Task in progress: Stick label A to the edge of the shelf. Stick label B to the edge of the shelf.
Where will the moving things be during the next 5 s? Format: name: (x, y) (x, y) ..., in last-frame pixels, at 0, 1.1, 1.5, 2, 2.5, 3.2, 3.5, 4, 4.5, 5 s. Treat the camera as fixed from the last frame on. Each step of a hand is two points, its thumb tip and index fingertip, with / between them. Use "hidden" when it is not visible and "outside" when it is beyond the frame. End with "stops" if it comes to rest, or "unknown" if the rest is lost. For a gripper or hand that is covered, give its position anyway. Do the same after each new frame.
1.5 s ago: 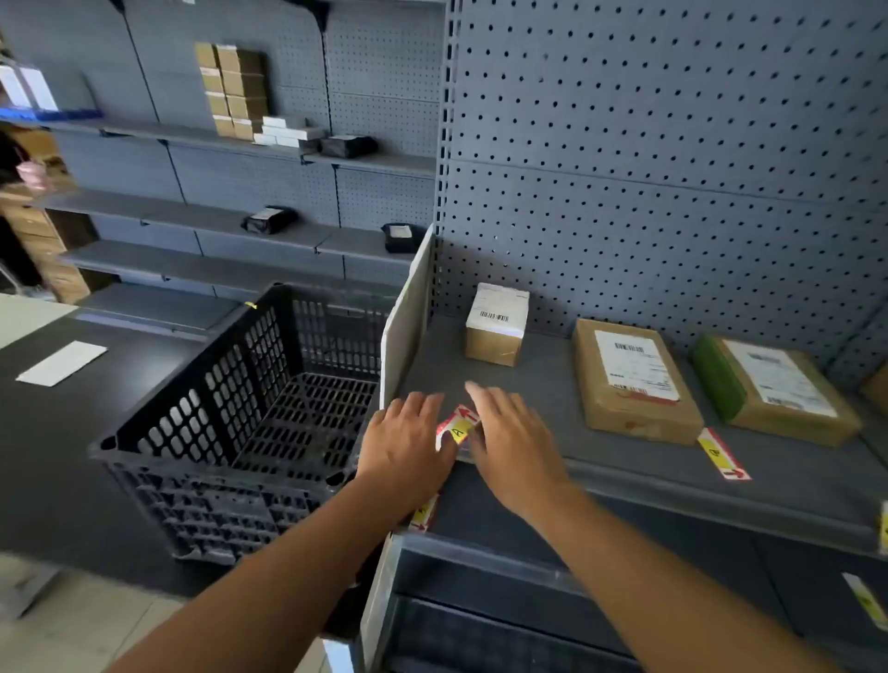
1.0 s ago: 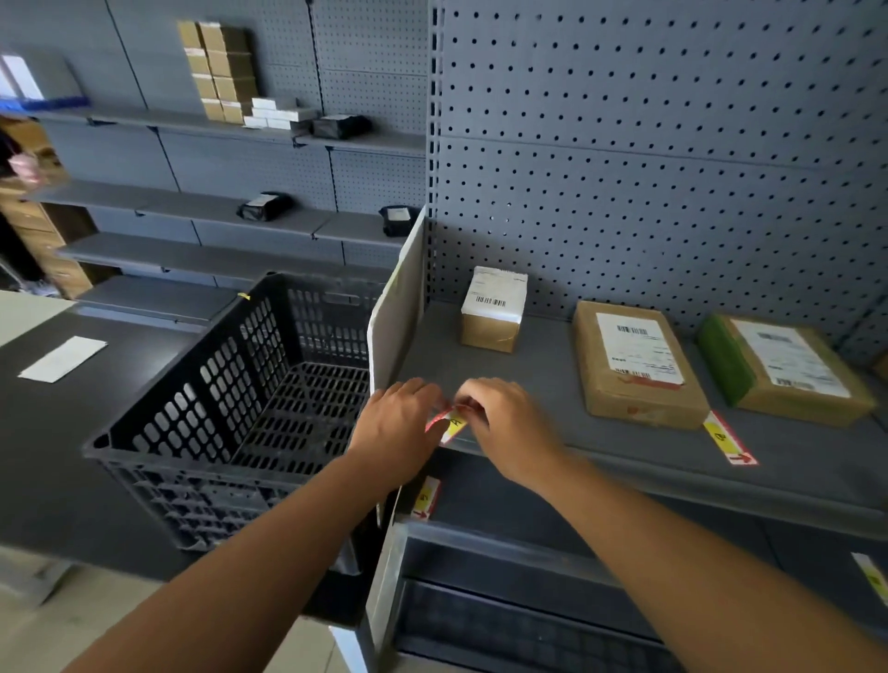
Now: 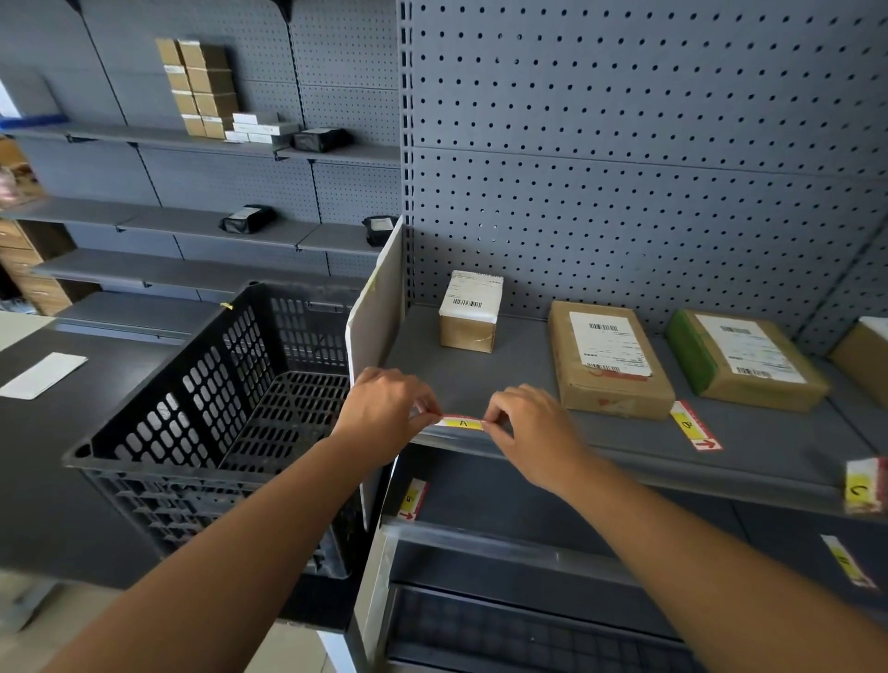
red and yellow label B: (695, 426) (695, 426) (695, 426) (695, 426) (693, 422) (691, 418) (680, 415) (698, 427) (622, 448) (613, 449)
left hand: (438, 414)/(435, 411) (417, 426)/(420, 424) (416, 427)/(421, 426) (456, 402)/(453, 394) (607, 430)/(603, 418) (677, 437)/(666, 435) (666, 432)/(655, 429) (669, 426)/(671, 404) (611, 438)/(606, 436) (596, 441)/(594, 442)
right hand: (485, 419)/(490, 425) (475, 423)/(483, 421) (480, 430)/(486, 430) (491, 412)/(506, 400) (679, 439)/(689, 422) (701, 432)/(725, 432) (702, 448)/(713, 435) (735, 442)/(744, 439) (659, 445)/(670, 448) (653, 450)/(665, 452)

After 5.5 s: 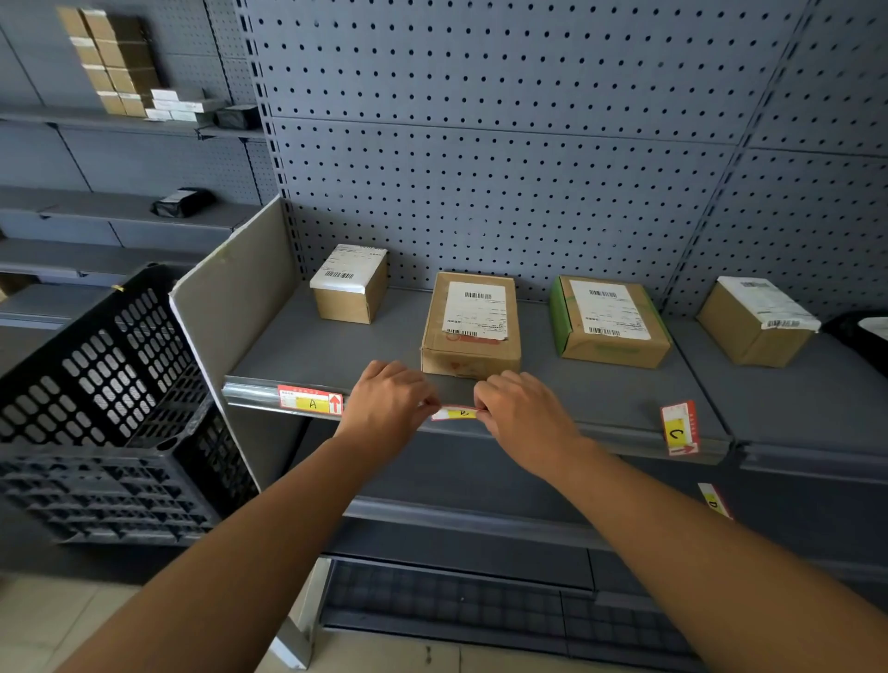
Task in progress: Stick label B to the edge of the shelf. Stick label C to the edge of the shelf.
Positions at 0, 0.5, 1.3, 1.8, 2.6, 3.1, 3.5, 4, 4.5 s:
red and yellow label C: (680, 427) (680, 427) (680, 427) (677, 429) (672, 431) (672, 417) (661, 428) (648, 432) (648, 436)
left hand: (432, 405)/(431, 406) (435, 406)/(436, 405) (442, 409)/(435, 404) (572, 403)/(568, 397) (675, 411)/(670, 407) (659, 408)/(658, 402) (647, 422)/(645, 419) (629, 426)/(626, 424) (631, 422)/(633, 423)
right hand: (479, 411)/(486, 410) (483, 405)/(492, 401) (496, 425)/(503, 418) (613, 404)/(616, 380) (690, 423)/(698, 425) (697, 407)/(708, 413) (685, 416)/(697, 422) (674, 418)/(684, 426) (680, 427)/(687, 433)

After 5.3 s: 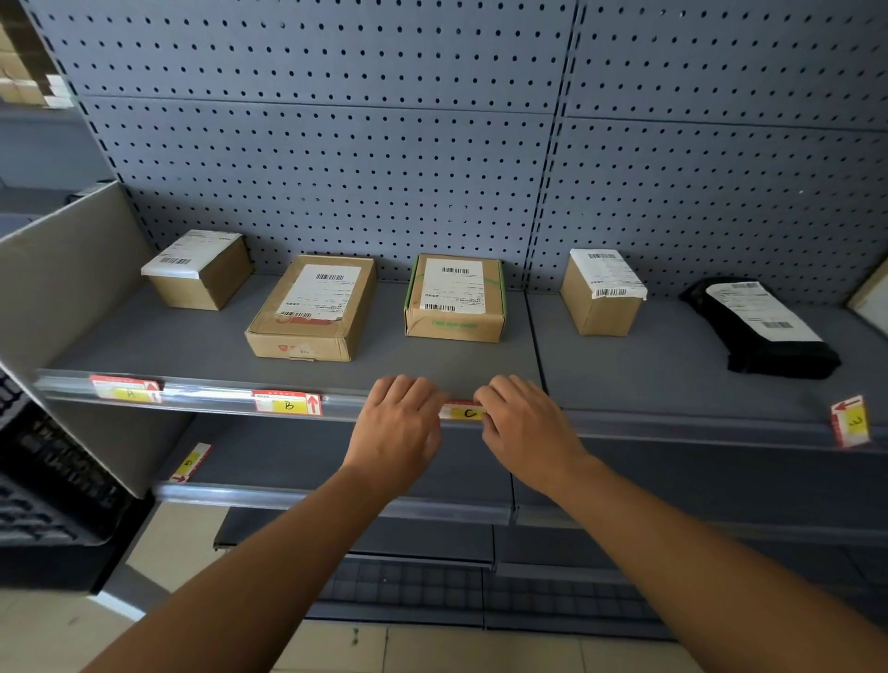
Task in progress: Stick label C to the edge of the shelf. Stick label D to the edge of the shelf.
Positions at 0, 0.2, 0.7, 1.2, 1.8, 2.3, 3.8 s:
red and yellow label D: (591, 475) (591, 475) (591, 475) (591, 475) (591, 475) (591, 475) (652, 499)
left hand: (436, 419)/(442, 401) (434, 422)/(439, 404) (490, 496)/(496, 474) (604, 512)/(603, 492) (626, 511)/(619, 491) (594, 478)/(584, 468) (625, 510)/(632, 506)
right hand: (490, 419)/(486, 411) (491, 421)/(485, 413) (503, 495)/(501, 465) (666, 523)/(667, 497) (685, 522)/(681, 499) (590, 475)/(608, 463) (665, 489)/(673, 497)

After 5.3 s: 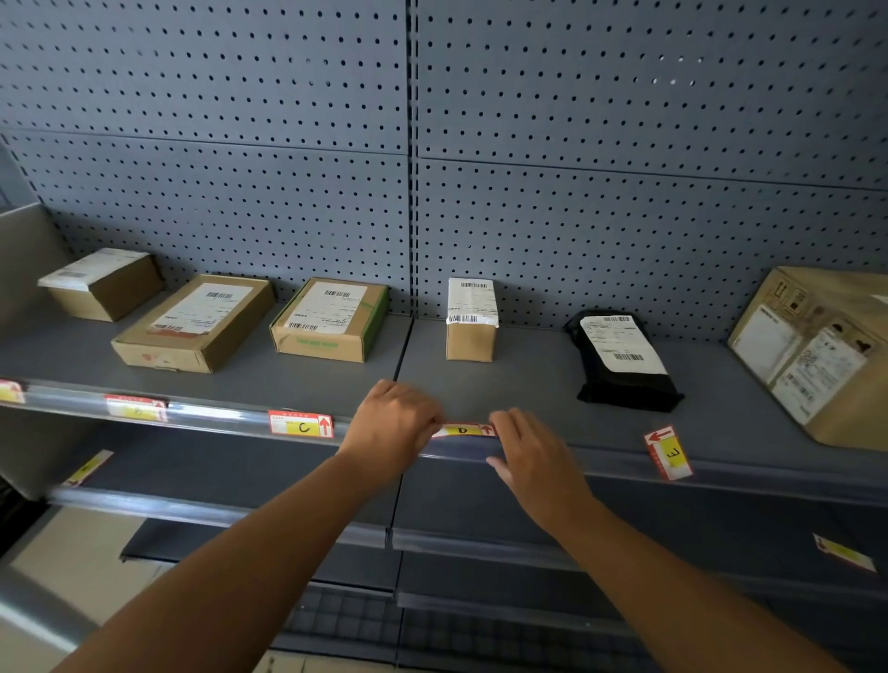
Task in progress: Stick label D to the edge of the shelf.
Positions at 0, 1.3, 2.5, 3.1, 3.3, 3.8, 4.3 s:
red and yellow label D: (465, 430) (464, 443) stops
left hand: (436, 423)/(437, 426) (439, 438)/(439, 441) (435, 446)/(445, 443) (431, 446)/(442, 435) (435, 449)/(443, 436) (444, 434)/(445, 428) (577, 439)/(574, 440)
right hand: (492, 467)/(495, 431) (500, 460)/(500, 455) (496, 452)/(486, 445) (490, 453)/(485, 444) (488, 459)/(483, 447) (504, 450)/(499, 440) (654, 449)/(646, 423)

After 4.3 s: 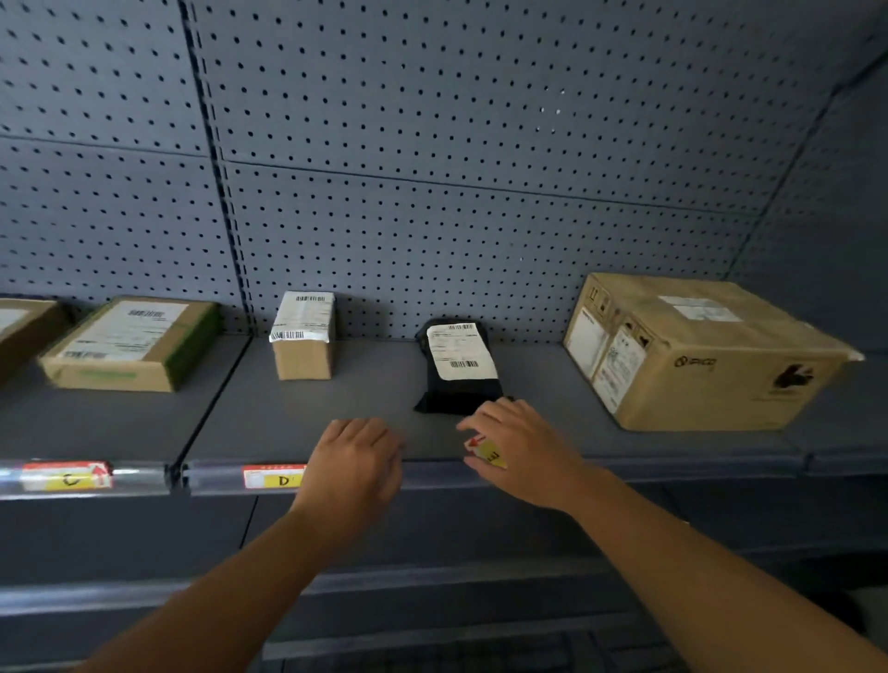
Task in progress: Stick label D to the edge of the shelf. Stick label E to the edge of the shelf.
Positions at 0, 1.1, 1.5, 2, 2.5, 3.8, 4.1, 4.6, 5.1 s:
red and yellow label E: (486, 450) (513, 453) (495, 463) (484, 457) (475, 456) (489, 470) (490, 471) (487, 471) (482, 474)
left hand: (392, 455)/(394, 455) (494, 449)/(492, 443) (475, 459)/(473, 457) (459, 460)/(458, 459) (451, 465)/(450, 460) (473, 465)/(473, 466) (472, 466)/(473, 468) (463, 480)/(473, 460) (457, 490)/(463, 466)
right hand: (467, 456)/(462, 430) (537, 459)/(542, 460) (521, 499)/(521, 472) (522, 482)/(516, 471) (524, 485)/(511, 461) (523, 497)/(513, 479) (516, 464)/(515, 451) (519, 471)/(516, 468) (513, 475)/(511, 466)

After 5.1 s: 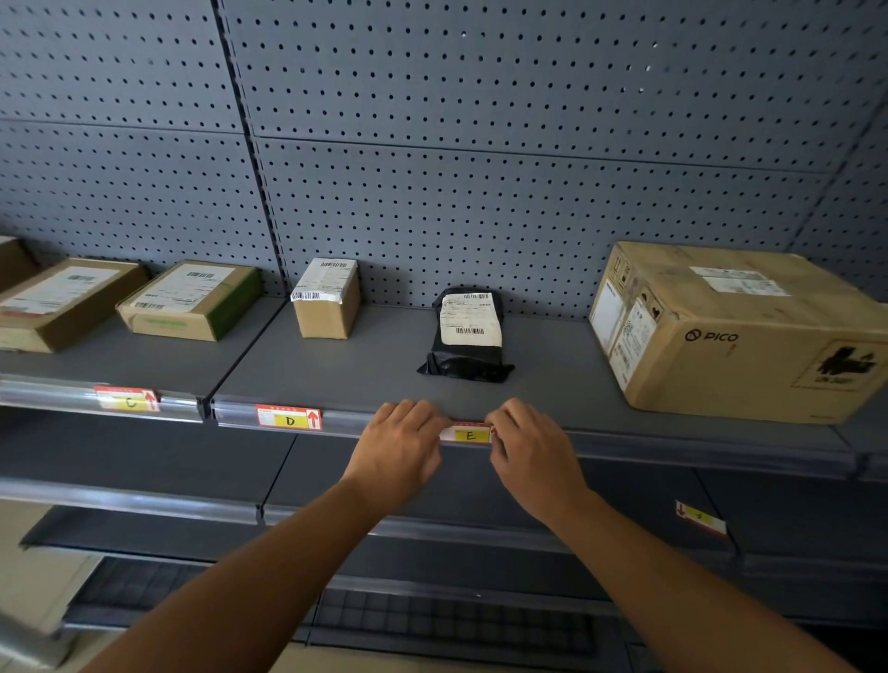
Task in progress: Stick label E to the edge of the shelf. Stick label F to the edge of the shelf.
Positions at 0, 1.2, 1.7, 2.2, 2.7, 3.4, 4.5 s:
red and yellow label F: (701, 518) (701, 518) (701, 518) (693, 515) (701, 518) (794, 554) (799, 442)
left hand: (438, 444)/(448, 423) (630, 532)/(628, 520) (719, 517)/(720, 509) (676, 506)/(667, 487) (677, 513)/(667, 501) (781, 542)/(767, 533) (761, 443)/(760, 439)
right hand: (496, 437)/(495, 428) (783, 563)/(772, 538) (768, 534)/(765, 510) (689, 509)/(689, 498) (688, 487)/(692, 495) (814, 556)/(817, 554) (818, 435)/(826, 440)

